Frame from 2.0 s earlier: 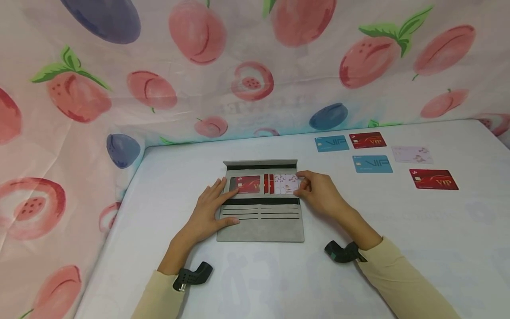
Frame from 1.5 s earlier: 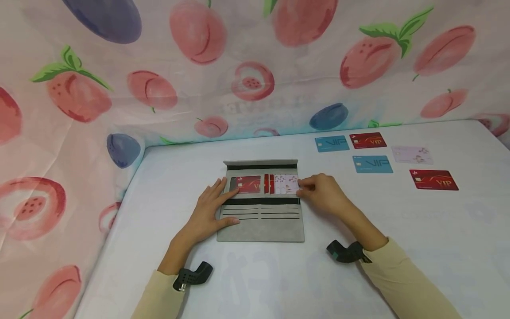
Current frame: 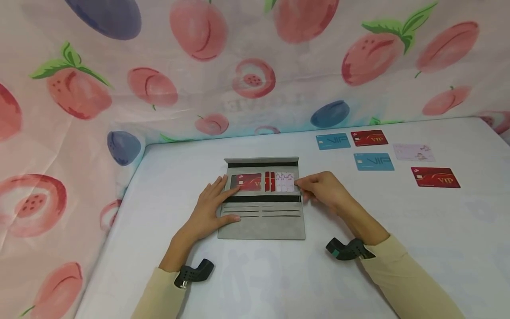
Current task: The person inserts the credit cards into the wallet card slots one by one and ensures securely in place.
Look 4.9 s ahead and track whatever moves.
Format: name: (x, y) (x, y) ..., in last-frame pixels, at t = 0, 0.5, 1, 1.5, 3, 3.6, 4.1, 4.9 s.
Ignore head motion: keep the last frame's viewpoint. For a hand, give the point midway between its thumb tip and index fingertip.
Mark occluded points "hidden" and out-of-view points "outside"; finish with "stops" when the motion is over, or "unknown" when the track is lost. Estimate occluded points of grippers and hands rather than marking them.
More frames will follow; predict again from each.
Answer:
right hand: (299, 183) (297, 184) (296, 183) (295, 178) (296, 176) (295, 176) (299, 171) (410, 157)

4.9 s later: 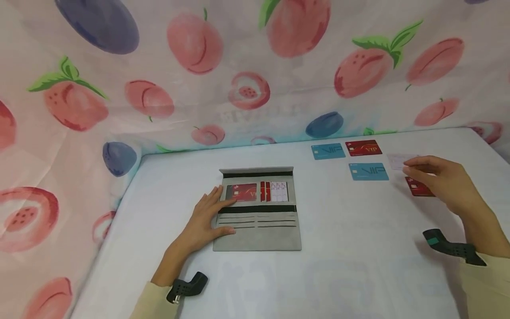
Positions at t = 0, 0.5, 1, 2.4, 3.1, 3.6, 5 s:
red VIP card: (427, 187) (427, 187) (428, 186) (431, 178) (363, 173) (323, 181) (307, 191)
right hand: (404, 166) (434, 178) (431, 181) (438, 171) (371, 169) (334, 173) (315, 189)

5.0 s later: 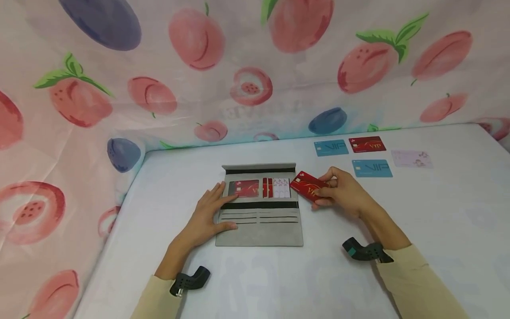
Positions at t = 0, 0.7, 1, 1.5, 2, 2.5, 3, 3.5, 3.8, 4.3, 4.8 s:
red VIP card: (309, 188) (305, 191) (306, 191) (304, 188) (301, 188) (298, 188) (295, 188) stops
right hand: (318, 186) (312, 189) (312, 187) (313, 181) (313, 184) (307, 185) (302, 185) (296, 186) (298, 185) (301, 189) (293, 192)

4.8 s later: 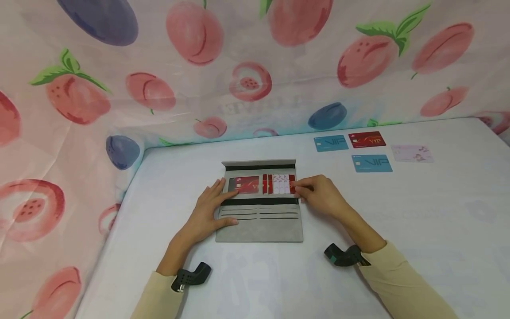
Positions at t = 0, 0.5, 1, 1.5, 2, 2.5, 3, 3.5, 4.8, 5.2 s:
blue VIP card: (372, 163) (372, 163) (372, 163) (372, 163) (372, 163) (372, 163) (372, 163) (371, 163) (375, 161) (357, 158)
right hand: (293, 189) (296, 186) (301, 187) (300, 187) (299, 187) (345, 161) (376, 160) (377, 163) (386, 156) (368, 154)

